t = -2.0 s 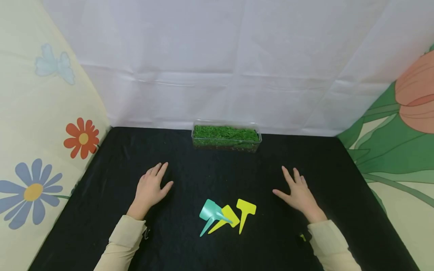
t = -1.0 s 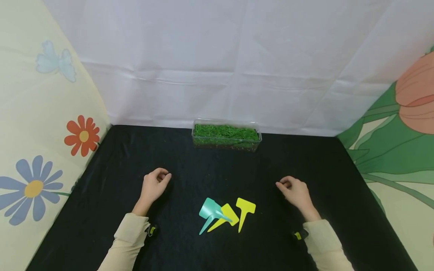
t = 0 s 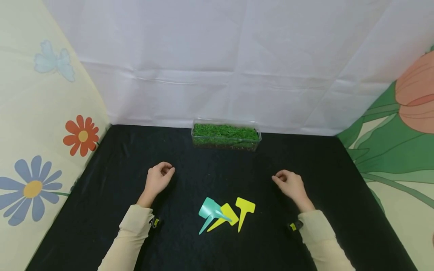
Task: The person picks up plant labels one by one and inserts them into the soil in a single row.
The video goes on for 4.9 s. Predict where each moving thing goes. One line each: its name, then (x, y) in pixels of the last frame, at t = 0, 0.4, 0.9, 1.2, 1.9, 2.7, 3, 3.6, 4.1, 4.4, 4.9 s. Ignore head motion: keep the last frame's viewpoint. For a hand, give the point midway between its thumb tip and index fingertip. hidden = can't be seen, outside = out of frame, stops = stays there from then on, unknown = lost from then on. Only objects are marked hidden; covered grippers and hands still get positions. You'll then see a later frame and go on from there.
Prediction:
left hand: (182, 169) (183, 166) (185, 163) (187, 161) (188, 158) (189, 155) (190, 154) (190, 152) (191, 149) (192, 147) (194, 145)
right hand: (284, 178) (282, 175) (281, 171) (281, 170) (281, 166) (280, 163) (278, 161) (277, 159) (275, 157) (275, 155) (275, 152)

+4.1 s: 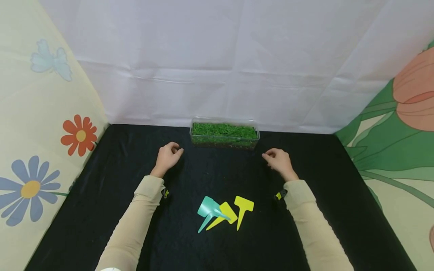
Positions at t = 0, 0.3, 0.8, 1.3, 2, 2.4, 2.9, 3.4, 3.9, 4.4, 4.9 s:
left hand: (190, 148) (190, 146) (193, 144) (193, 142) (194, 140) (194, 135) (198, 132) (201, 132) stops
right hand: (274, 155) (273, 154) (273, 151) (272, 149) (268, 143) (266, 139) stops

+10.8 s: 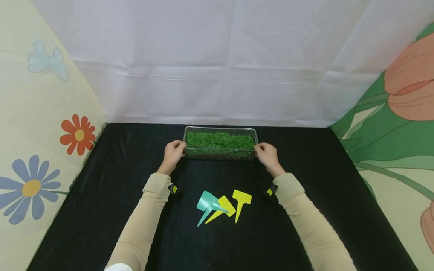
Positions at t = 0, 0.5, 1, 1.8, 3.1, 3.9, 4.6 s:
clear plastic planter with green moss and soil: (220, 143) (220, 143) (221, 143) (221, 147) (221, 154) (222, 157) (222, 158)
left hand: (194, 144) (194, 144) (194, 145) (193, 148) (194, 156) (194, 160) (194, 161)
right hand: (265, 146) (264, 147) (265, 147) (266, 149) (268, 157) (268, 161) (269, 161)

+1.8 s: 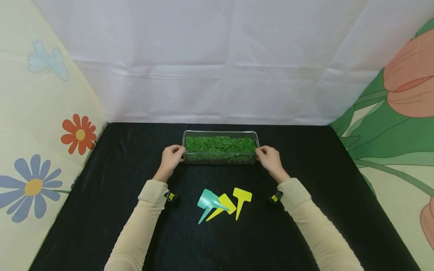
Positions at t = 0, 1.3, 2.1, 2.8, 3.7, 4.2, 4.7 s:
clear plastic planter with green moss and soil: (221, 148) (221, 155) stops
left hand: (194, 149) (194, 157) (194, 161) (194, 162) (194, 163) (192, 167) (191, 175)
right hand: (266, 150) (268, 159) (268, 163) (269, 162) (268, 162) (272, 162) (277, 167)

